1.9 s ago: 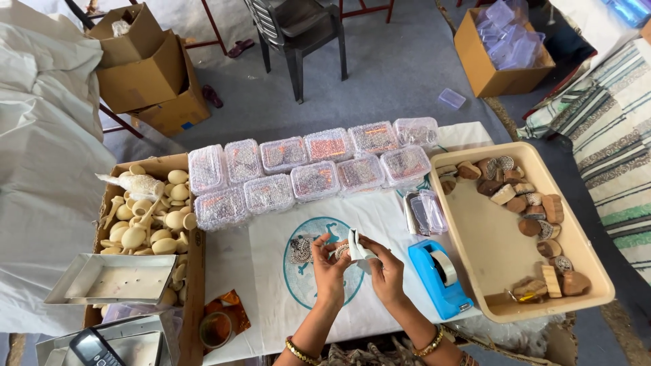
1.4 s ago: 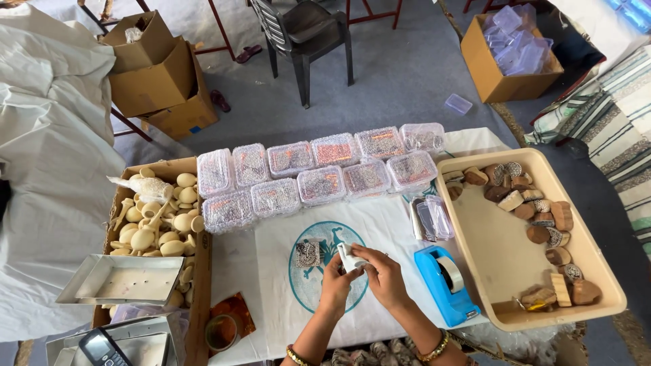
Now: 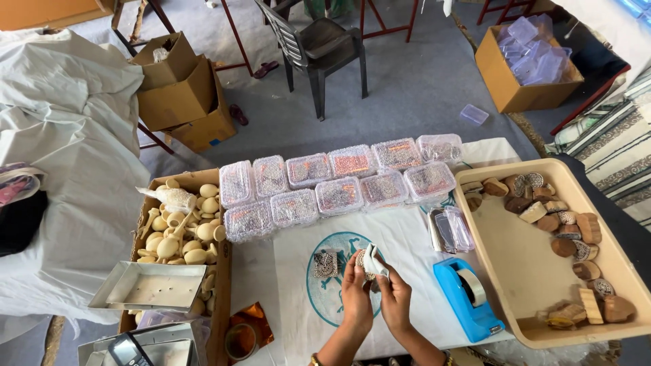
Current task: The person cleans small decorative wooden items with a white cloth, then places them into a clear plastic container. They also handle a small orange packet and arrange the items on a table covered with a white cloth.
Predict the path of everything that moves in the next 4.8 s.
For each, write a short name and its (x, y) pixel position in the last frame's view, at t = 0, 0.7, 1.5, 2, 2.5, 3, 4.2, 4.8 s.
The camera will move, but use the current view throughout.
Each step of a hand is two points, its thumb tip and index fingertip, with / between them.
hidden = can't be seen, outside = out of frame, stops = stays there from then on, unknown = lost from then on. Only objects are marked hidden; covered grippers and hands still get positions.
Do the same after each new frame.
small white wiping cloth: (373, 262) (370, 270) (376, 255) (396, 269) (390, 283) (393, 277) (351, 261) (366, 266)
round carved wooden block: (360, 261) (353, 255) (364, 258) (375, 259) (368, 265) (367, 272) hidden (361, 249)
left hand: (357, 264)/(361, 252) (357, 259)/(353, 242) (376, 267)/(368, 249) (367, 271)/(382, 261) (359, 261)/(366, 250) (367, 280)/(369, 269) (350, 256)/(346, 246) (360, 256)/(362, 246)
right hand: (379, 272)/(377, 258) (381, 276)/(377, 259) (381, 268)/(376, 256) (406, 280)/(399, 266) (400, 297)/(395, 279) (408, 287)/(399, 273) (365, 272)/(362, 254) (381, 276)/(375, 255)

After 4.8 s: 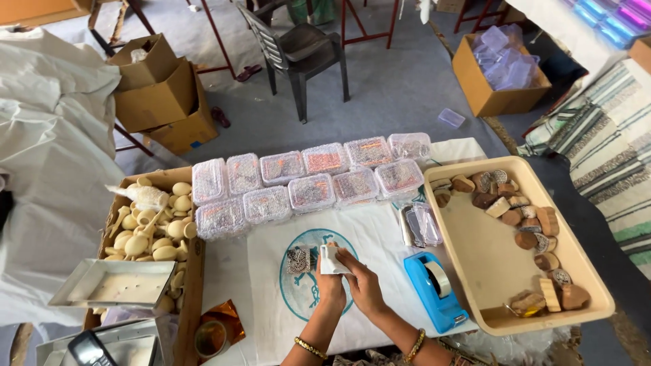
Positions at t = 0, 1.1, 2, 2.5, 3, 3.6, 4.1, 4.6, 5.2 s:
small white wiping cloth: (333, 261) (334, 260) (347, 253) (341, 257) (346, 255) (367, 269) (384, 264) (358, 266) (363, 252)
round carved wooden block: (332, 247) (321, 259) (330, 265) (327, 260) (344, 273) (344, 263) (344, 258) stops
square carved wooden block: (298, 260) (298, 260) (298, 260) (298, 260) (298, 260) (298, 260) (299, 259) (316, 266) (345, 267)
left hand: (330, 253)/(332, 244) (331, 263)/(324, 253) (337, 263)/(329, 253) (342, 269)/(323, 245) (349, 268)/(338, 255) (350, 264)/(343, 255) (306, 260)/(280, 251) (318, 266)/(306, 258) (353, 272)/(337, 260)
right hand: (347, 271)/(341, 251) (342, 270)/(340, 260) (353, 267)/(351, 253) (349, 268)/(345, 249) (355, 266)/(352, 249) (377, 277)/(375, 267) (388, 267)/(386, 261) (362, 268)/(359, 261) (359, 257)/(352, 258)

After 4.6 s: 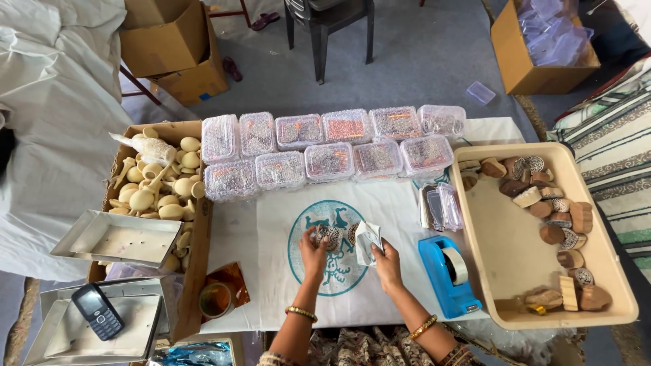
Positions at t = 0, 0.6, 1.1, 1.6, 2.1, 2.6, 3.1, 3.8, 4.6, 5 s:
small white wiping cloth: (367, 242) (376, 229) (375, 232) (379, 232) (380, 233) (380, 228) (376, 234) (358, 245) (371, 240) (346, 264)
square carved wooden block: (325, 237) (359, 245) (354, 243) (364, 245) (362, 241) (367, 248) (360, 246) (349, 252) (358, 264) (338, 259)
left hand: (327, 237)/(315, 227) (365, 249)/(350, 235) (358, 242)/(338, 220) (371, 246)/(353, 220) (370, 245)/(356, 228) (369, 250)/(351, 223) (367, 244)/(348, 221) (362, 256)/(354, 239) (337, 250)/(354, 242) (323, 244)/(339, 233)
right hand: (372, 244)/(369, 237) (371, 234)/(363, 233) (370, 240)/(364, 237) (378, 234)/(370, 224) (379, 234)/(375, 217) (382, 233)/(375, 228) (374, 240)/(370, 222) (360, 255)/(357, 230) (374, 246)/(369, 226) (352, 272)/(339, 247)

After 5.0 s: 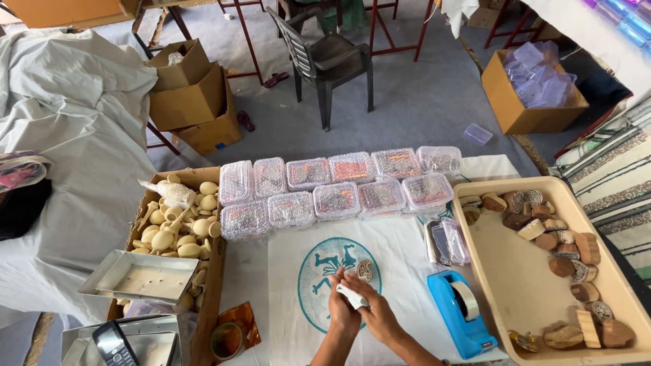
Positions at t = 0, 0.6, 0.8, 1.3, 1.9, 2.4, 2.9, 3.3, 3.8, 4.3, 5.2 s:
small white wiping cloth: (352, 296) (351, 297) (365, 286) (359, 274) (346, 308) (394, 265) (405, 267) (405, 267) (405, 267) (396, 260) (368, 283)
square carved wooden block: (343, 290) (345, 292) (347, 290) (361, 297) (337, 278) (320, 274) (322, 276) (333, 270) stops
left hand: (329, 278)/(344, 267) (327, 281)/(337, 279) (330, 272)/(335, 268) (351, 279)/(361, 272) (313, 277)/(328, 268) (325, 271)/(317, 265) (331, 290)/(315, 262) (336, 288)/(331, 258) (339, 284)/(336, 255) (335, 295)/(334, 257) (350, 272)/(358, 265)
right hand: (358, 305)/(344, 279) (353, 301)/(342, 282) (364, 293)/(356, 281) (370, 281)/(359, 255) (350, 310)/(334, 293) (399, 278)/(406, 249) (372, 288)/(363, 260) (361, 289)/(364, 259) (357, 287)/(358, 257) (390, 280)/(393, 250) (375, 286)/(365, 275)

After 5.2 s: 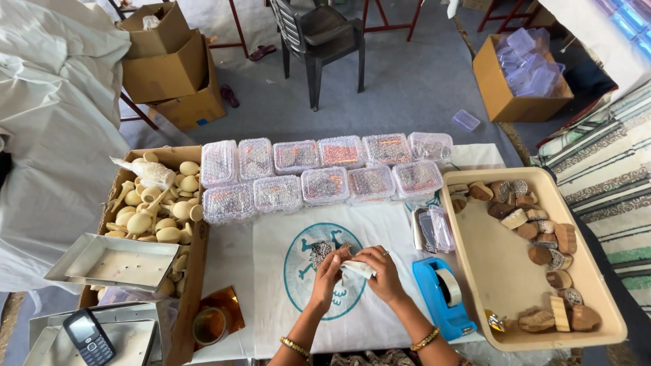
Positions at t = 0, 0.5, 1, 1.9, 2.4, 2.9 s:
small white wiping cloth: (358, 268) (328, 282) (282, 259) (250, 242) (259, 247) (263, 238)
left hand: (339, 257)/(347, 249) (318, 277)/(315, 270) (263, 261)/(262, 253) (260, 262)/(255, 250) (242, 255)/(233, 239) (280, 302)/(276, 284)
right hand: (364, 271)/(355, 260) (343, 285)/(322, 263) (314, 270)/(311, 258) (327, 283)/(323, 275) (337, 284)/(333, 276) (317, 292)/(312, 284)

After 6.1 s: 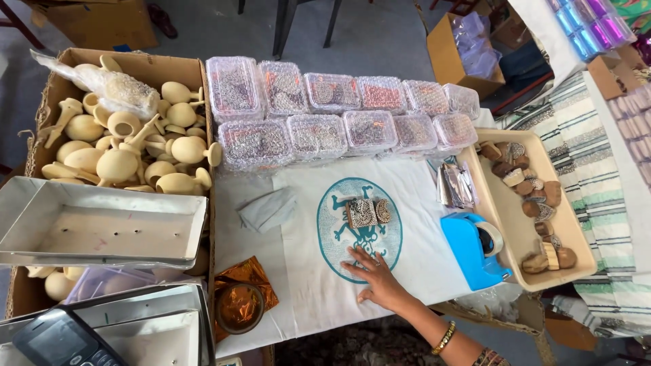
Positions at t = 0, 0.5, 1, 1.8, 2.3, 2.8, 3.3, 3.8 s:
small white wiping cloth: (267, 209) (267, 209) (267, 209) (267, 209) (267, 209) (267, 209) (267, 209) (294, 202)
round carved wooden block: (384, 210) (384, 210) (409, 229) hidden hidden (417, 240) stops
square carved wooden block: (361, 212) (361, 212) (385, 228) (365, 233) (379, 247) (388, 244) stops
clear plastic container: hidden hidden hidden (333, 203) (337, 215) (359, 208) (366, 207) (368, 205)
right hand: (358, 302)/(341, 264) (363, 290)/(350, 255) (372, 256)/(376, 228) (351, 256)/(357, 219) (364, 273)/(369, 233) (380, 230)/(389, 199) (394, 230)/(398, 202) (398, 230)/(411, 206)

